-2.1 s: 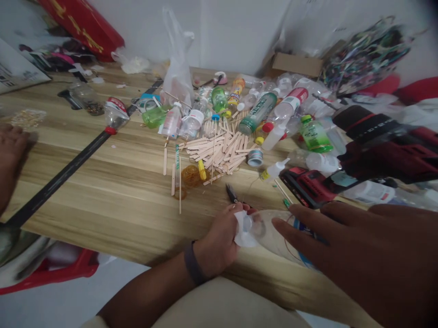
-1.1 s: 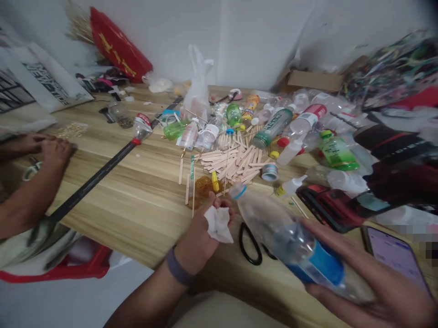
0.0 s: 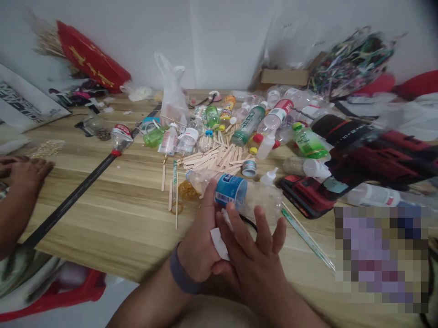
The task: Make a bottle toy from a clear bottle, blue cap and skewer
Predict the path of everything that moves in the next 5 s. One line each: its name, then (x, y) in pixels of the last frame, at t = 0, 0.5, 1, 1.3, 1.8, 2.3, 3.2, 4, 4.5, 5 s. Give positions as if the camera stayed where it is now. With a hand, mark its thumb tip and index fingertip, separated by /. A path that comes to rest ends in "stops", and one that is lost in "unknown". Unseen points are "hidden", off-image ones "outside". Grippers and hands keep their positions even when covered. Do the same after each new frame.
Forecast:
clear plastic bottle with blue label: (233, 192) (217, 208) (203, 230) (190, 227) (197, 226) (190, 236) (192, 244) (197, 245) (175, 244) (165, 264)
white tissue: (220, 242) (316, 247) (151, 162) (143, 170) stops
left hand: (248, 226)/(224, 180) (207, 190)/(212, 190) (206, 204)/(212, 210) (198, 203)/(204, 207) (199, 198)/(207, 209) (202, 206)/(204, 217) (192, 236)/(208, 222) (199, 249)/(211, 227) (190, 213)/(188, 225) (173, 199)/(185, 198)
right hand: (214, 253)/(214, 216) (319, 228)/(300, 256) (150, 162)/(156, 136) (220, 197)/(218, 192) (218, 220)/(213, 229) (222, 211)/(216, 215) unknown

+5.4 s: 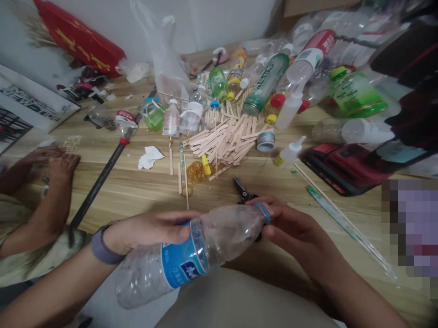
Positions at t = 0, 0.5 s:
clear plastic bottle with blue label: (190, 252) (202, 186)
left hand: (198, 237)/(211, 228) (196, 202)/(197, 188)
right hand: (260, 226)/(256, 225) (278, 208)/(275, 209)

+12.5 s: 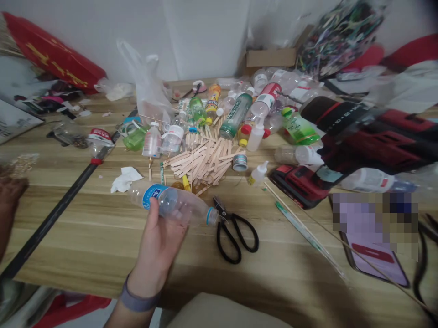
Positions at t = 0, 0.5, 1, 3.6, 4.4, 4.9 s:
clear plastic bottle with blue label: (171, 204) (178, 207) (191, 217) hidden (242, 198) (275, 238)
left hand: (156, 192)/(171, 191) (163, 197)/(177, 196) (182, 208)/(198, 202) (307, 242)/(281, 190) (262, 256)/(269, 234) (226, 265)/(233, 234)

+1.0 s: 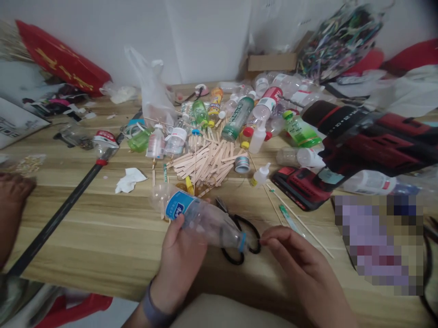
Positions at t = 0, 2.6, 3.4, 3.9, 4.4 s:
clear plastic bottle with blue label: (195, 217) hidden (246, 198) (278, 238) hidden
left hand: (186, 208)/(201, 203) (310, 242)/(283, 191) (265, 256)/(271, 235) (230, 264)/(237, 233) (222, 233)/(203, 192)

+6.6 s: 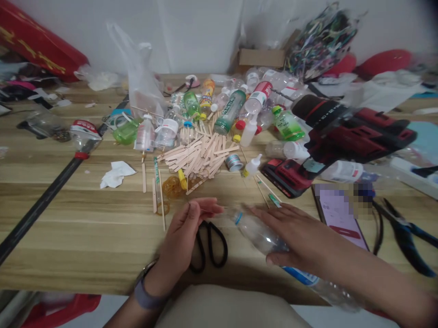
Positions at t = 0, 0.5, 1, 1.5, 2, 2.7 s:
clear plastic bottle with blue label: (287, 257) (281, 253) (277, 252) (292, 258) (305, 259) (285, 262)
rubber band: hidden (207, 210) (225, 219) (239, 220) (242, 221) hidden
left hand: (197, 200)/(213, 202) (223, 206)/(231, 215) (241, 220)/(249, 223) (238, 222)/(241, 227) (241, 226)/(243, 233) (215, 192)/(219, 194)
right hand: (270, 256)/(247, 209) (260, 244)/(246, 213) (249, 240)/(239, 225) (249, 235)/(238, 223) (250, 240)/(237, 233) (248, 220)/(239, 223)

